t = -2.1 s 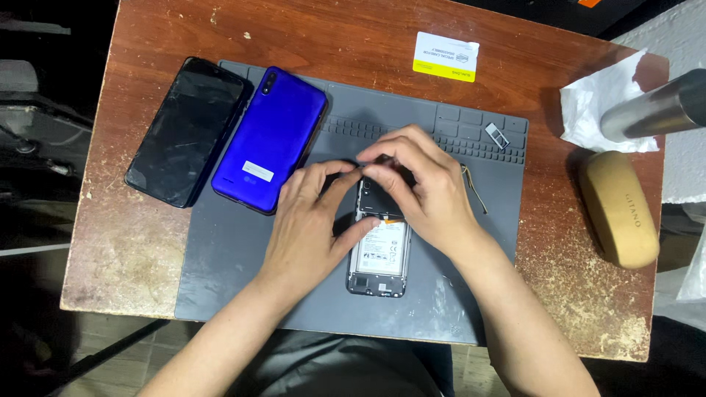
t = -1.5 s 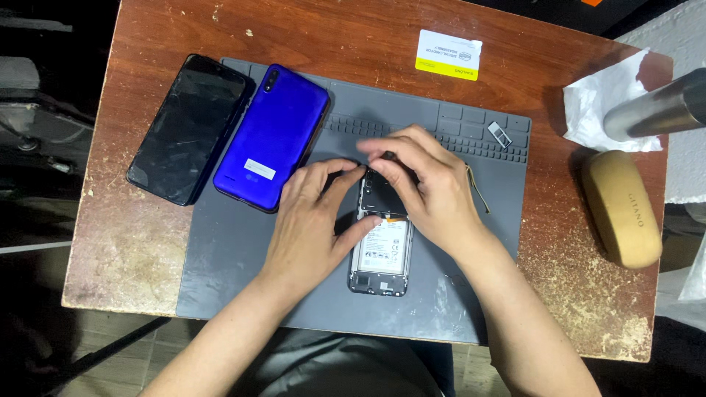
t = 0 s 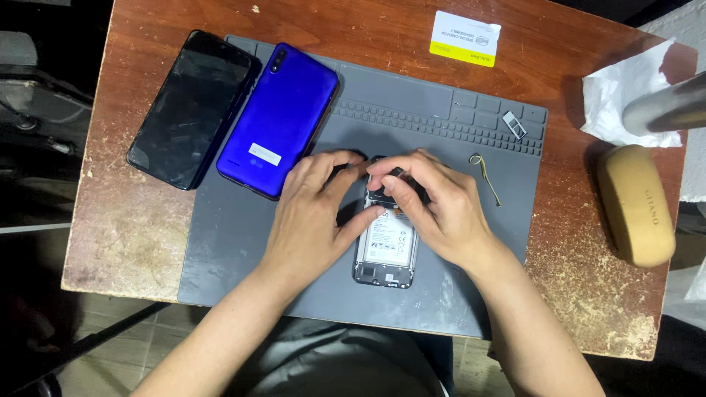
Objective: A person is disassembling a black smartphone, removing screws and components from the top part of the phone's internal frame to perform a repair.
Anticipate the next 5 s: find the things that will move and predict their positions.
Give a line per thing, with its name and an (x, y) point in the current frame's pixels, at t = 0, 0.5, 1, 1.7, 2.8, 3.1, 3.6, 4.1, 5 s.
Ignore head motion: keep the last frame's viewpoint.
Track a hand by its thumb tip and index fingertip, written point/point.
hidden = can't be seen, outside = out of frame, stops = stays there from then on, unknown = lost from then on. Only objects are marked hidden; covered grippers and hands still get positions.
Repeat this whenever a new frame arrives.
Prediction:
small black precision screwdriver: (393, 173) (390, 181) (391, 189) hidden hidden hidden hidden hidden (421, 190)
right hand: (386, 179)/(371, 171) (384, 186)/(372, 179) (385, 196)/(362, 181) (373, 198)/(356, 193) (377, 201)/(355, 179) (374, 209)/(356, 199) (374, 200)/(362, 194) (380, 196)/(358, 176) (426, 194)/(406, 179)

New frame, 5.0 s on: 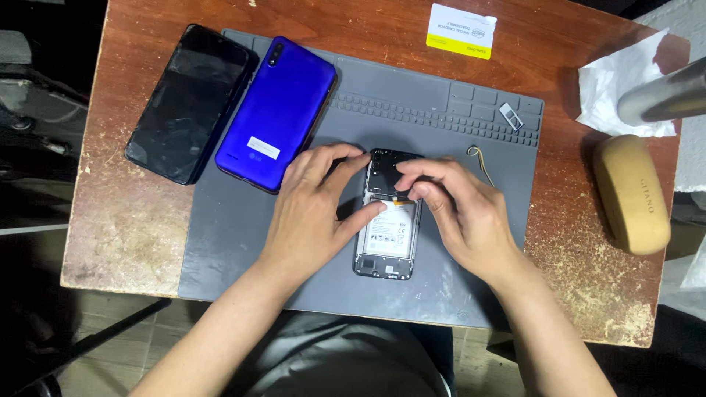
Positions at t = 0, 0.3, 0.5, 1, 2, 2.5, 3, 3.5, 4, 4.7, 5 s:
right hand: (424, 185)/(404, 171) (432, 187)/(413, 173) (433, 188)/(414, 172) (426, 190)/(410, 173) (413, 195)/(395, 165) (416, 188)/(396, 165) (418, 190)/(398, 174) (410, 194)/(399, 187) (415, 193)/(395, 173) (409, 202)/(394, 180) (420, 192)/(415, 159)

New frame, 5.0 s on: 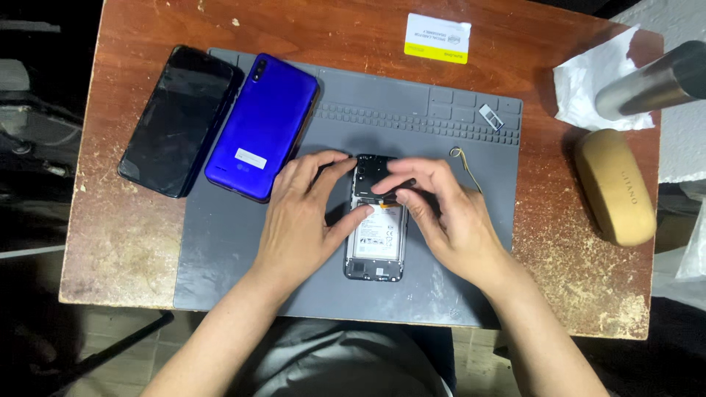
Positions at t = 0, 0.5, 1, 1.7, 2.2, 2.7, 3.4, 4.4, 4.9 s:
small black precision screwdriver: (406, 185) (436, 176) (442, 143) (401, 152) (402, 152) (397, 151) (394, 156) (395, 164) hidden
left hand: (369, 207)/(355, 161) (370, 205)/(355, 159) (370, 201)/(371, 145) (374, 200)/(375, 156) (374, 200)/(375, 156) unknown
right hand: (401, 193)/(395, 162) (429, 187)/(423, 173) (434, 144)/(433, 134) (393, 158)/(389, 150) (394, 155)/(389, 152) (389, 155)/(378, 151) (391, 160)/(380, 152) (389, 164)/(384, 151) (405, 162)/(383, 149)

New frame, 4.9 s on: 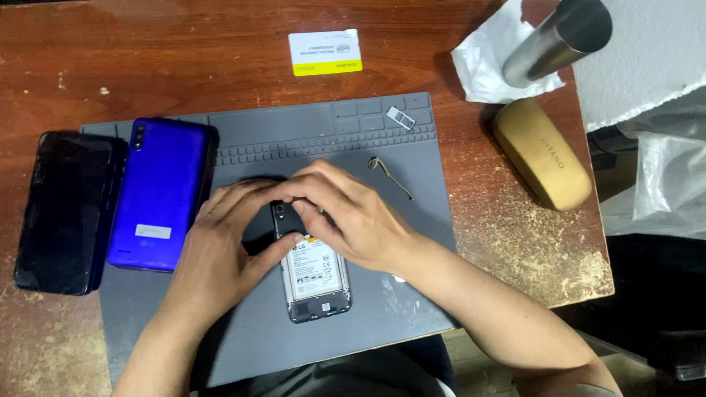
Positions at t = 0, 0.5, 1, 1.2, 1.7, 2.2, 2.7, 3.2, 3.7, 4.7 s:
right hand: (299, 200)/(274, 193) (293, 205)/(285, 199) (303, 198)/(283, 192) (304, 194)/(285, 175) (287, 203)/(277, 164) (305, 201)/(291, 195) (303, 209)/(285, 198) (288, 217)/(276, 195) (294, 196)/(275, 186) (304, 190)/(286, 176)

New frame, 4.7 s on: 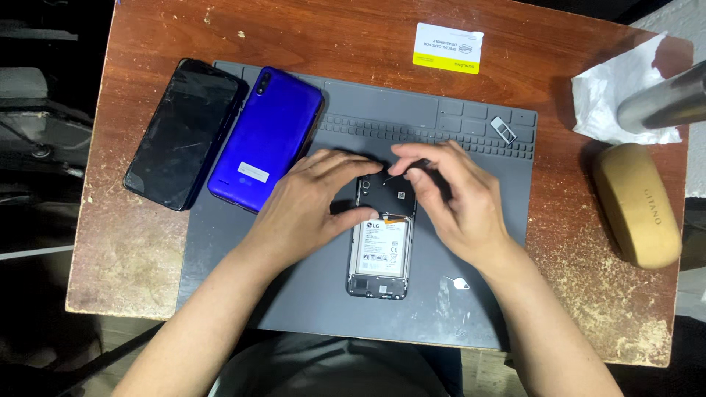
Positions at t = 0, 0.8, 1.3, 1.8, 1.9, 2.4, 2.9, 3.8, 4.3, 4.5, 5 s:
small black precision screwdriver: (413, 165) (460, 195) (455, 190) (455, 186) (456, 186) (457, 183) (459, 184) (445, 158) (440, 155) (436, 156) (432, 158)
left hand: (377, 215)/(379, 169) (376, 214)/(383, 170) (377, 215)/(384, 169) (376, 215)/(386, 167) (377, 215)/(386, 168) (377, 216)/(386, 168) (376, 212)/(379, 164) (374, 214)/(379, 164) (378, 210)/(391, 168) stops
right hand: (411, 172)/(395, 155) (452, 189)/(456, 185) (451, 190)/(458, 182) (455, 186)/(459, 179) (457, 185)/(460, 179) (460, 182)/(459, 179) (461, 182)/(460, 180) (445, 154)/(447, 156) (439, 149)/(440, 149) (439, 149)/(440, 148) (434, 152)/(434, 149)

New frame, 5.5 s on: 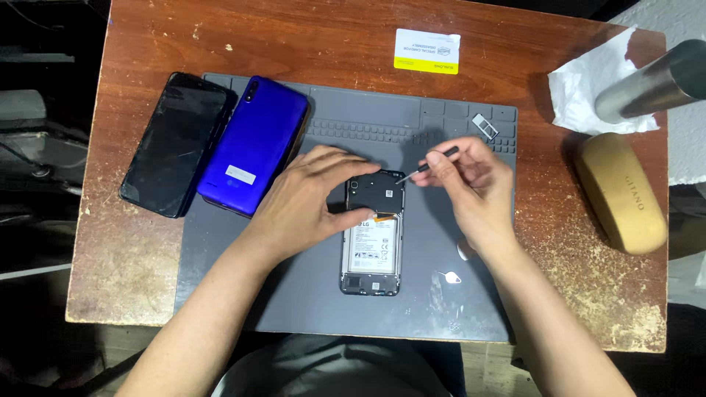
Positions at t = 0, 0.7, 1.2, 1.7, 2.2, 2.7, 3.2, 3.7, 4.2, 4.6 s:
small black precision screwdriver: (429, 164) (441, 192) (440, 193) (440, 193) (437, 193) (438, 192) (437, 189) (447, 191) (429, 194) (417, 151)
left hand: (373, 213)/(379, 167) (365, 215)/(376, 168) (367, 210)/(372, 178) (369, 210)/(373, 174) (364, 209)/(373, 173) (364, 208)/(375, 172) (367, 207)/(374, 175) (367, 209)/(371, 177) (361, 214)/(357, 193) (359, 210)/(349, 184)
right hand: (429, 158)/(429, 157) (442, 191)/(442, 187) (442, 189)/(443, 186) (443, 190)/(444, 186) (438, 185)/(437, 184) (436, 186)/(436, 183) (436, 183)/(436, 180) (454, 174)/(449, 179) (426, 179)/(429, 189) (412, 144)/(414, 147)

